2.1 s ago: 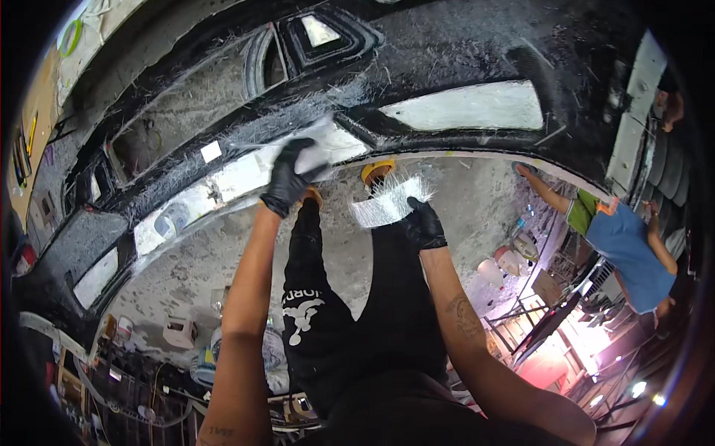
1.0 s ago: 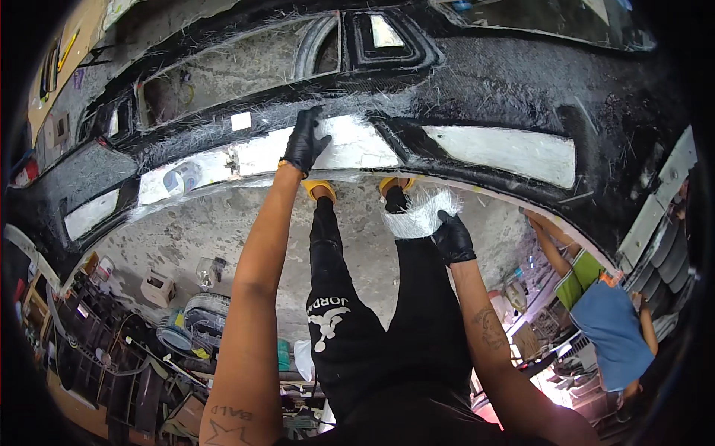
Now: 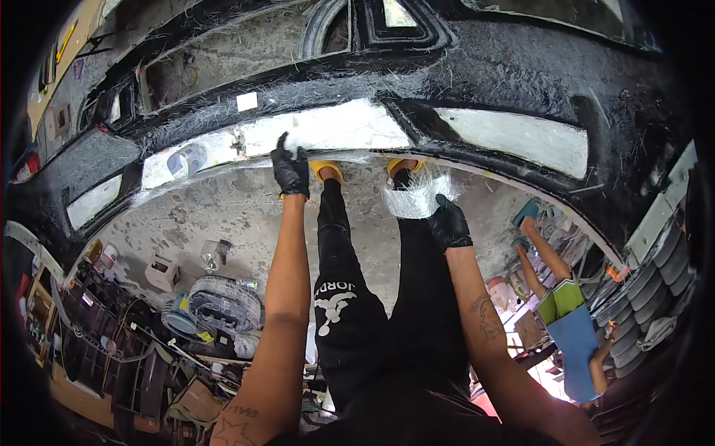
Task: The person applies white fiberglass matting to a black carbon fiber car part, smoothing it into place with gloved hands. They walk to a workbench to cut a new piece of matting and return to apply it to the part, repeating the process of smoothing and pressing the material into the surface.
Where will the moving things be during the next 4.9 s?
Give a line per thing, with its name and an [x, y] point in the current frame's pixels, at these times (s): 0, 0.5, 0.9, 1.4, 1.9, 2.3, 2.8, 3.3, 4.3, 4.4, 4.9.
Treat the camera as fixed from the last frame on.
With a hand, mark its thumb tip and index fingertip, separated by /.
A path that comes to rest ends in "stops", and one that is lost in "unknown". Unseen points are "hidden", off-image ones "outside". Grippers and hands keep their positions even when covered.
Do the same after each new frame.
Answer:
frayed white fiberglass strip: [416, 198] [409, 195] [399, 167] [405, 203] [405, 216] [410, 213] [437, 223] [401, 189] [391, 185] [391, 184] [386, 182]
short white fiberglass piece: hidden hidden hidden hidden hidden hidden [390, 168] [377, 158] stops
left hand: [297, 151]/[287, 138] [375, 196]/[377, 190] [365, 159]/[356, 161] [371, 192]/[369, 190] [344, 197]/[364, 191] [397, 197]/[393, 192] [389, 172]/[382, 172] [386, 153]/[375, 154] [368, 180]/[381, 156] [368, 178]/[381, 155] [370, 169]/[384, 151]
right hand: [439, 196]/[434, 188] [437, 196]/[432, 188] [432, 173]/[434, 173] [454, 207]/[458, 193] [417, 221]/[413, 215] [421, 213]/[419, 211] [420, 203]/[416, 189] [397, 169]/[392, 166] [391, 165]/[391, 164] [392, 165]/[391, 164] [390, 157]/[387, 161]

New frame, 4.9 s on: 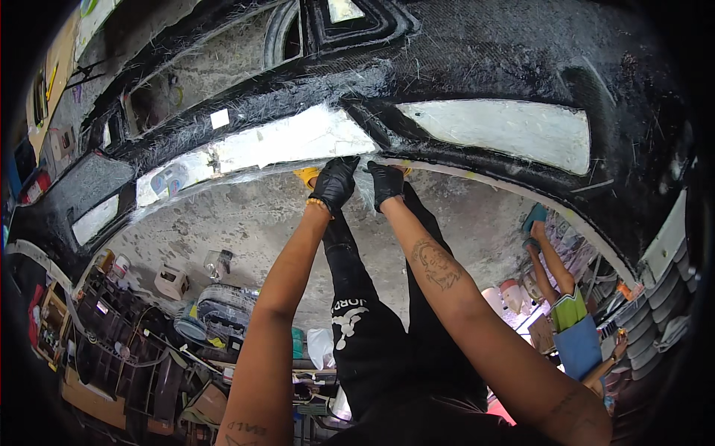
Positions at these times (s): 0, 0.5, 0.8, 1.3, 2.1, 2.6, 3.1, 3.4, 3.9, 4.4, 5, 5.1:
frayed white fiberglass strip: [366, 190] [366, 188] [363, 185] [363, 190] [404, 232] [418, 231] [415, 232] [399, 223] [401, 162] [397, 155] [410, 157] [411, 158]
short white fiberglass piece: [341, 162] [332, 163] [330, 162] [326, 163] [336, 161] [335, 162] [342, 163] stops
left hand: [345, 178]/[358, 157] [331, 192]/[337, 168] [342, 179]/[342, 150] [322, 186]/[321, 160] [369, 179]/[361, 158] [370, 176]/[360, 158] [339, 193]/[326, 174] [376, 209]/[376, 214] [381, 162]/[379, 171] [381, 164]/[376, 169] [405, 172]/[400, 158] [405, 172]/[399, 159]
right hand: [368, 162]/[368, 167] [365, 161]/[367, 165] [365, 162]/[367, 170] [359, 162]/[354, 166] [393, 216]/[395, 192] [410, 218]/[405, 204] [407, 214]/[402, 208] [390, 206]/[385, 193] [417, 160]/[413, 146] [410, 157]/[410, 155] [428, 164]/[423, 158] [431, 169]/[426, 160]

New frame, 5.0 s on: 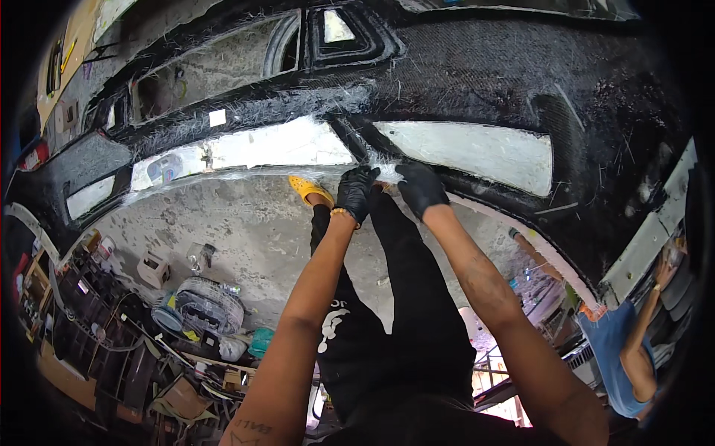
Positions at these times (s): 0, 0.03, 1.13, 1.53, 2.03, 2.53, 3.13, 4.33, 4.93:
long white fiberglass strip: [281, 139] [281, 139] [293, 138] [269, 149] [255, 154] [265, 169] [268, 168] [304, 212] [429, 194]
left hand: [380, 185]/[377, 172] [380, 185]/[377, 172] [273, 164]/[259, 149] [247, 174]/[240, 162] [233, 186]/[231, 175] [236, 198]/[234, 189] [238, 195]/[237, 185] [277, 227]/[281, 216] [393, 179]/[389, 168]
right hand: [402, 180]/[398, 174] [404, 184]/[401, 176] [366, 192]/[362, 171] [356, 205]/[364, 181] [363, 189]/[367, 170] [369, 188]/[364, 171] [367, 190]/[361, 173] [375, 221]/[385, 195] [471, 206]/[476, 195]

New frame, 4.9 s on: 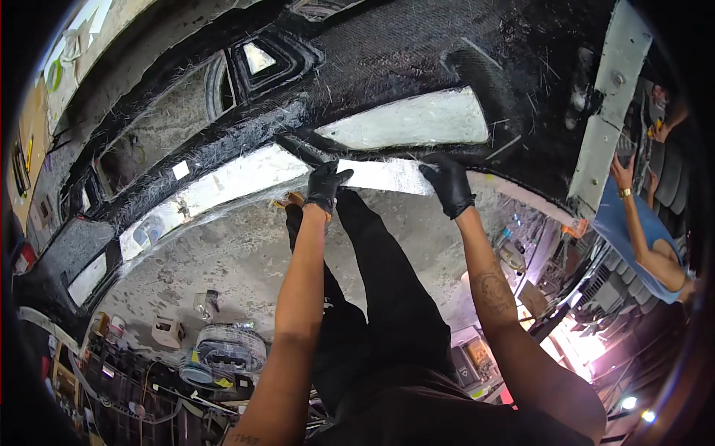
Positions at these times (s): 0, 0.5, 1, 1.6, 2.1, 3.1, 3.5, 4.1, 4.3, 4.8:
long white fiberglass strip: [384, 175] [378, 222] [388, 248] [346, 262] [342, 255] [380, 190] [381, 169] [383, 168] [383, 167] [369, 168]
left hand: [348, 173]/[342, 165] [389, 255]/[390, 235] [368, 255]/[368, 250] [334, 270]/[328, 254] [330, 261]/[330, 255] [340, 190]/[339, 183] [341, 168]/[336, 169] [346, 166]/[340, 168] [352, 166]/[339, 166] [332, 176]/[325, 170]
right hand: [423, 172]/[425, 160] [395, 226]/[386, 209] [424, 232]/[412, 227] [387, 169]/[380, 178] [388, 177]/[381, 183] [423, 184]/[423, 180] [417, 169]/[423, 155] [418, 166]/[418, 162] [420, 166]/[419, 162] [409, 177]/[418, 167]

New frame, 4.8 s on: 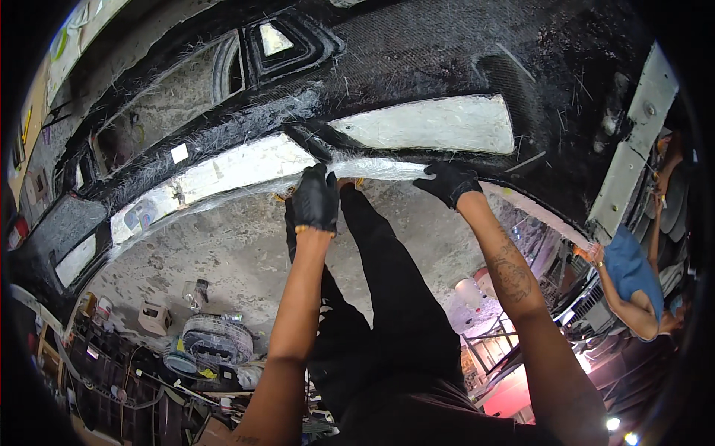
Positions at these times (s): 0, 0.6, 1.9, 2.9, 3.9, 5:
left hand: [340, 174]/[333, 167] [375, 182]/[373, 166] [251, 344]/[257, 347] [229, 381]/[235, 381] [122, 371]/[122, 368] unknown
right hand: [422, 182]/[432, 172] [425, 191]/[431, 173] [447, 238]/[449, 224] [145, 220]/[154, 222] [126, 329]/[132, 329] [49, 285]/[53, 282]

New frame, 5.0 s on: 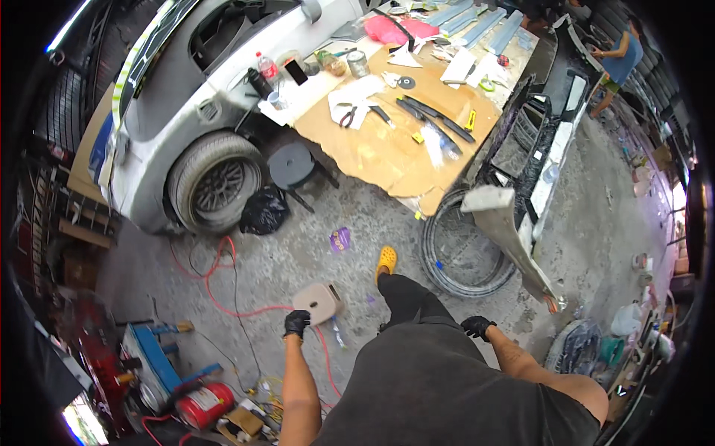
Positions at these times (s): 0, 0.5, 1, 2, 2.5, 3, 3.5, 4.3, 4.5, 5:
wide white fiberglass sheet: [351, 100] [351, 100] [351, 100] [355, 103] [361, 146] [381, 169] [383, 151] [378, 151] [380, 156] [376, 172]
red-handled pliers: [349, 116] [349, 116] [352, 120] [323, 108] stops
black-handled knife: [381, 115] [381, 115] [381, 115] [381, 115] [381, 115] [371, 150] [359, 166] [413, 204] [399, 197] [327, 157]
left hand: [305, 312]/[309, 312] [335, 169]/[334, 160] [356, 127]/[349, 125] [357, 114]/[362, 100] [347, 153]/[342, 157] [378, 121]/[383, 117] [371, 141]/[374, 139] [409, 169]/[410, 169] [393, 159]/[396, 159] [328, 123]/[332, 125]
right hand: [464, 325]/[461, 327] [434, 230]/[433, 233] [388, 244]/[387, 249] [362, 133]/[366, 136] [397, 177]/[402, 179] [423, 199]/[428, 201] [420, 181]/[430, 185] [425, 188]/[425, 195] [426, 191]/[427, 198] [430, 200]/[432, 204]

